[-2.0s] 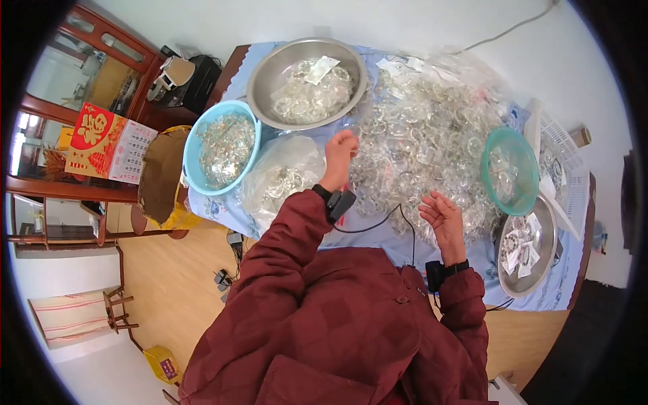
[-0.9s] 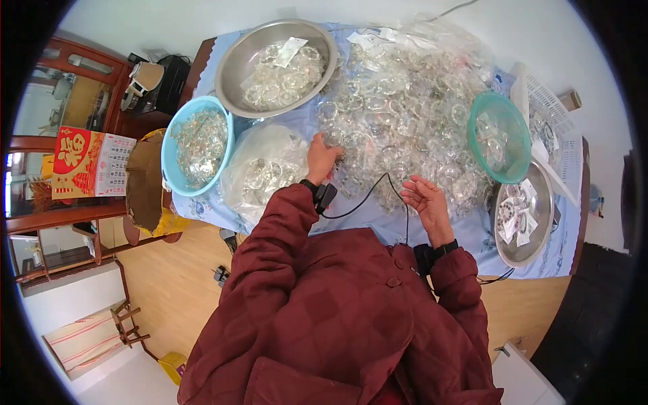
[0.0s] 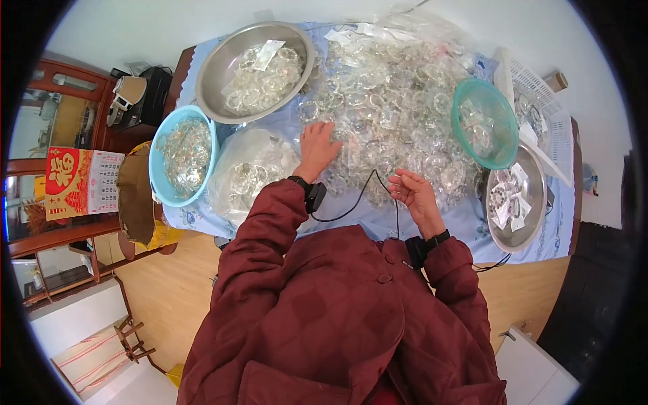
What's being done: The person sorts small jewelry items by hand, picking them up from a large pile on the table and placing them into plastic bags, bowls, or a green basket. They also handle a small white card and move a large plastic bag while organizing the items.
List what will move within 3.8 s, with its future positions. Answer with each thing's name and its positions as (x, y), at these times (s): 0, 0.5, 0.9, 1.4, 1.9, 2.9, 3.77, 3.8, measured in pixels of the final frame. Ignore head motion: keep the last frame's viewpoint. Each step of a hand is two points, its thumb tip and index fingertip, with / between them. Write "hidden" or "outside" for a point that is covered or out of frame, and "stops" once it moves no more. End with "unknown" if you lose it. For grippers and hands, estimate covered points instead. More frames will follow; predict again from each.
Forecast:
bracelet in small clear packet: hidden (332, 131) (382, 147) (393, 153) (393, 155) (432, 160) hidden hidden
left hand: (334, 143)/(331, 125) (329, 128)/(328, 124) (369, 142)/(374, 138) (386, 161)/(387, 150) (380, 145)/(383, 148) (377, 173)/(379, 173) (353, 153)/(351, 144) (357, 150)/(355, 141)
right hand: (405, 176)/(397, 171) (409, 177)/(402, 171) (400, 159)/(396, 150) (405, 156)/(404, 149) (401, 164)/(402, 159) (449, 164)/(446, 163) (425, 187)/(418, 183) (424, 187)/(417, 183)

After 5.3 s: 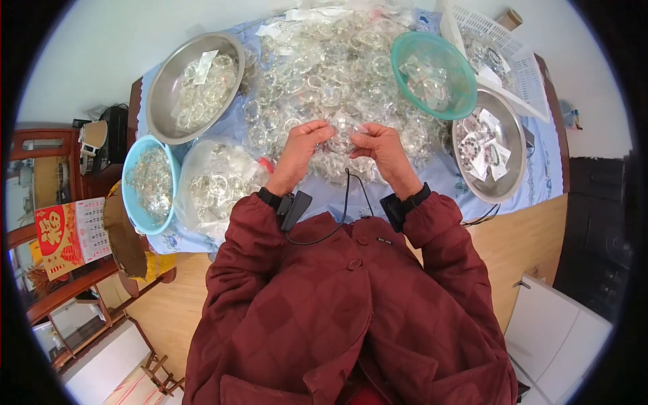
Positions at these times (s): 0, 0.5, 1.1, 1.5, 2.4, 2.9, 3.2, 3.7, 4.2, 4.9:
bracelet in small clear packet: (342, 131) (329, 128) (368, 132) (369, 142) (382, 134) (493, 63) hidden hidden hidden hidden
bracelet in small clear packet: hidden hidden hidden hidden hidden hidden hidden hidden (330, 138) (368, 150)
left hand: (330, 129)/(336, 129) (312, 123)/(315, 124) (357, 146)/(359, 144) (358, 144)/(359, 143) (357, 134)/(359, 135) (332, 145)/(334, 145) (324, 145)/(325, 146) (329, 145)/(323, 137) (328, 150)/(322, 142) (355, 134)/(358, 132)
right hand: (355, 135)/(352, 132) (397, 119)/(393, 116) (387, 135)/(383, 127) (386, 141)/(382, 136) (408, 136)/(405, 134) (501, 88)/(495, 83) (463, 99)/(451, 93) (399, 151)/(391, 149) (394, 153)/(386, 152) (385, 139)/(377, 141)

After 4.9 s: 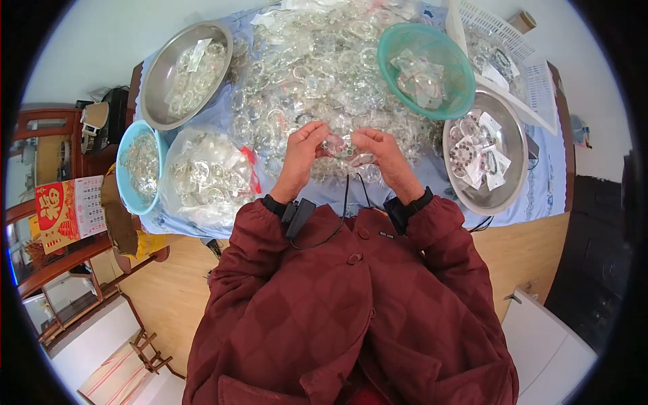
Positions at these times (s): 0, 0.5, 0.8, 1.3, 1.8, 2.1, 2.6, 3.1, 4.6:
bracelet in small clear packet: (338, 147) (355, 148) (351, 148) (358, 141) (381, 127) hidden hidden hidden hidden
left hand: (325, 129)/(330, 127) (341, 142)/(344, 146) (337, 138)/(340, 144) (343, 140)/(346, 144) (327, 144)/(331, 144) (304, 147)/(308, 147) (295, 147)/(298, 145) (266, 127)/(264, 123) (280, 94)/(275, 95)
right hand: (356, 136)/(350, 138) (366, 140)/(365, 140) (365, 141)/(364, 141) (370, 136)/(368, 135) (400, 125)/(396, 128) (488, 73)/(478, 66) (402, 137)/(394, 132) (381, 151)/(374, 147) (375, 138)/(367, 136)

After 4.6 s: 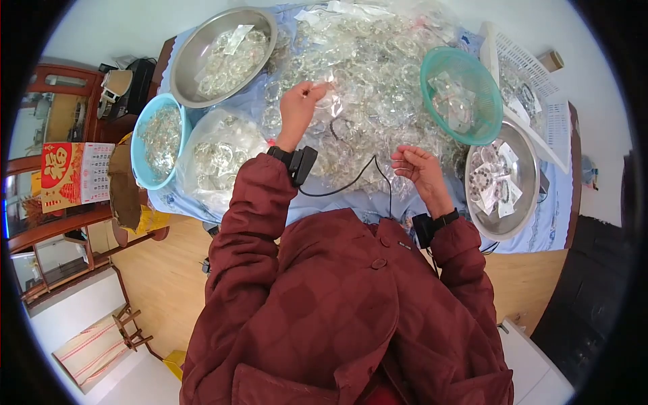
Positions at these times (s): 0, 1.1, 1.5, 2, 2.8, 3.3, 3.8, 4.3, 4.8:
large clear plastic bag of bracelets: (221, 158) (221, 158) (221, 158) (221, 158) (228, 160) (219, 159) (224, 155) (220, 142) (226, 143)
bracelet in small clear packet: (330, 99) (361, 149) (266, 176) (253, 177) hidden hidden hidden hidden hidden
left hand: (324, 93)/(318, 93) (353, 152)/(352, 157) (263, 181)/(264, 182) (237, 181)/(236, 175) (229, 204)/(226, 205) (221, 186)/(226, 198) (218, 197)/(223, 207) (238, 186)/(240, 196) (214, 140)/(210, 131)
right hand: (408, 152)/(400, 148) (374, 145)/(372, 140) (379, 147)/(375, 146) (376, 157)/(371, 156) (326, 186)/(324, 184) (304, 177)/(303, 176) (273, 163)/(270, 165) (240, 149)/(244, 132) (257, 105)/(254, 99)

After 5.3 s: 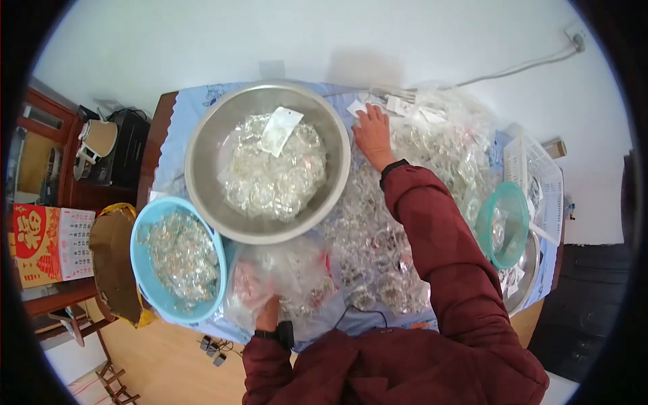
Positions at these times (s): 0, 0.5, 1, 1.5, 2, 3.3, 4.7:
large clear plastic bag of bracelets: (283, 286) (290, 281) (285, 281) (275, 282) (266, 293) (267, 287) (289, 274)
left hand: (272, 282)/(250, 268) (301, 284)/(284, 269) (298, 277)/(281, 260) (277, 267)/(268, 252) (290, 292)/(274, 277) (300, 271)/(297, 257) (246, 263)/(237, 257)
right hand: (355, 127)/(360, 113) (335, 117)/(339, 99) (354, 205)/(351, 199) (289, 243)/(286, 228) (268, 266)/(261, 262) (272, 324)/(259, 328) (285, 306)/(275, 287)

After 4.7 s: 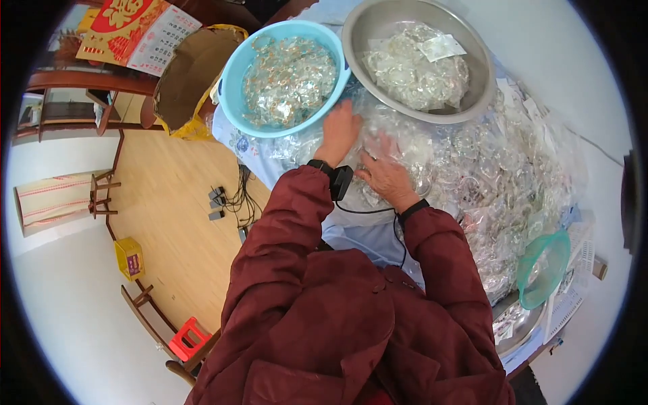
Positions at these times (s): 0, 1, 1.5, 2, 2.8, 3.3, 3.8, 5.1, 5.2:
large clear plastic bag of bracelets: (380, 152) (375, 145) (381, 145) (362, 148) (373, 146) (361, 147) (368, 151) (369, 158) (372, 160)
left hand: (355, 113)/(350, 103) (338, 82)/(334, 90) (327, 55)/(329, 63) (291, 158)/(292, 154) (319, 127)/(316, 129) (288, 164)/(285, 158) (310, 160)/(313, 163) (393, 212)/(403, 202) (411, 208)/(421, 195)
right hand: (358, 174)/(364, 151) (384, 180)/(376, 170) (470, 150)/(470, 142) (430, 170)/(437, 157) (392, 188)/(412, 166) (390, 208)/(402, 189) (375, 229)/(384, 208) (452, 237)/(457, 223) (456, 247)/(466, 231)

